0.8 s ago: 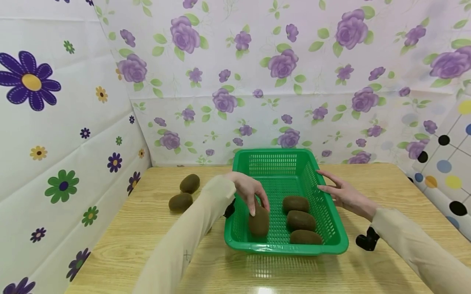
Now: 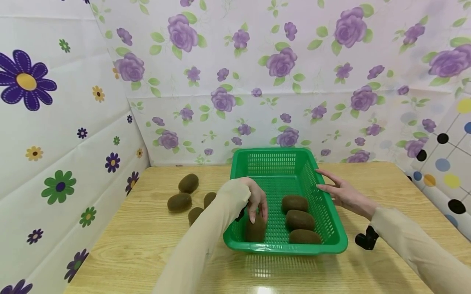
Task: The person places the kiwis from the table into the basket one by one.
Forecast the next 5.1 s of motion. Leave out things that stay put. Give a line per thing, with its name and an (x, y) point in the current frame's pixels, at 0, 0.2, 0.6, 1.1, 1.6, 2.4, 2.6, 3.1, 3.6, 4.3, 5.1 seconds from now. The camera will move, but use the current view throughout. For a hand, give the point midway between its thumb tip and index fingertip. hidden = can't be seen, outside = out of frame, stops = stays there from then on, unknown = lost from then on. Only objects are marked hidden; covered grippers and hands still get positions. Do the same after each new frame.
brown kiwi: (179, 203) (179, 203) (179, 203) (179, 203) (179, 203) (179, 203) (179, 203) (179, 203) (179, 203) (178, 201) (168, 197)
left hand: (258, 219) (257, 219) (251, 218) (254, 212) (252, 198) (210, 178) (199, 178) (179, 186) (173, 195) (176, 198) (164, 193)

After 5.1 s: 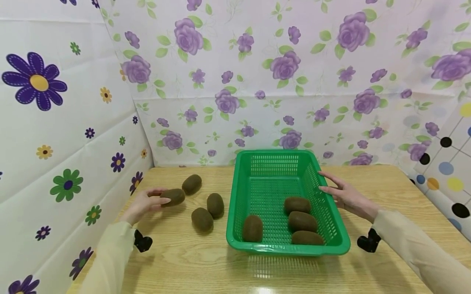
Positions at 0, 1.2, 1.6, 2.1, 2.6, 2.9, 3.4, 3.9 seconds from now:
brown kiwi: (172, 197) (202, 174) (225, 171) (245, 185) (266, 200) (270, 209) (272, 219) (274, 229)
left hand: (168, 193) (196, 169) (218, 165) (240, 178) (263, 191) (269, 200) (273, 212) (275, 222)

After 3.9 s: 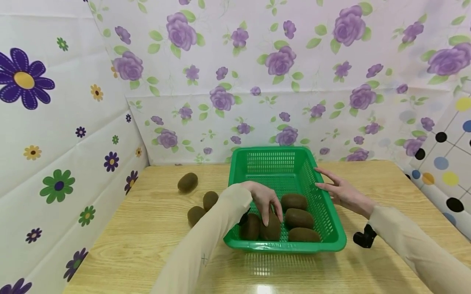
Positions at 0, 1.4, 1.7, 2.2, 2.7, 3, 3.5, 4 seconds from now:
left hand: (271, 219) (261, 188) (245, 174) (215, 175) (208, 192) (210, 196) stops

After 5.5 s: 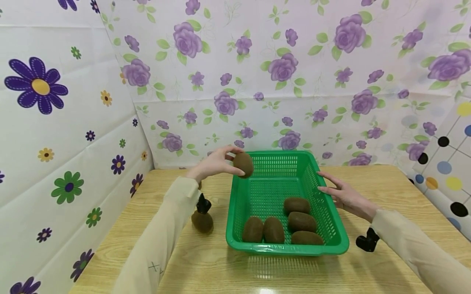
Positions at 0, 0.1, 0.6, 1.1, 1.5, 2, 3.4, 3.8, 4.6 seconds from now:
brown kiwi: (243, 165) (249, 166) (269, 177) (274, 191) (274, 198) (275, 206) stops
left hand: (241, 162) (247, 163) (268, 173) (274, 188) (273, 195) (276, 201) (269, 178) (247, 175) (206, 199)

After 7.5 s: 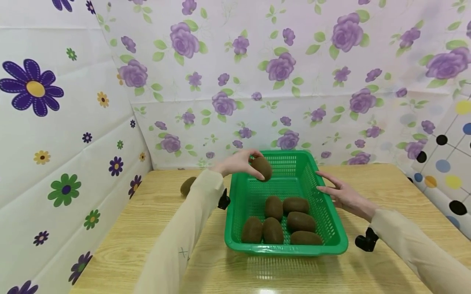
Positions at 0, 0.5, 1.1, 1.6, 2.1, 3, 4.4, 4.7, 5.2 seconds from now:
brown kiwi: (261, 169) (267, 174) (271, 179) (273, 183) (275, 189) (270, 192) stops
left hand: (261, 166) (266, 172) (269, 174) (273, 180) (273, 185) (268, 180) (221, 166) (206, 171) (190, 182)

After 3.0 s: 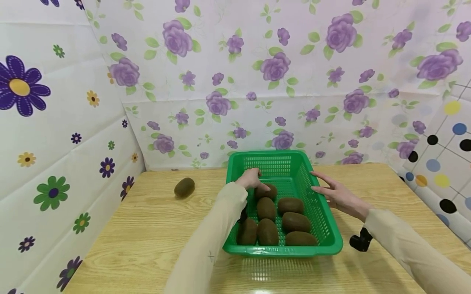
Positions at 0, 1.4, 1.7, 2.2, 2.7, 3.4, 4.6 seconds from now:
left hand: (263, 180) (215, 166) (200, 172) (184, 183) (178, 186) (182, 186) (183, 182)

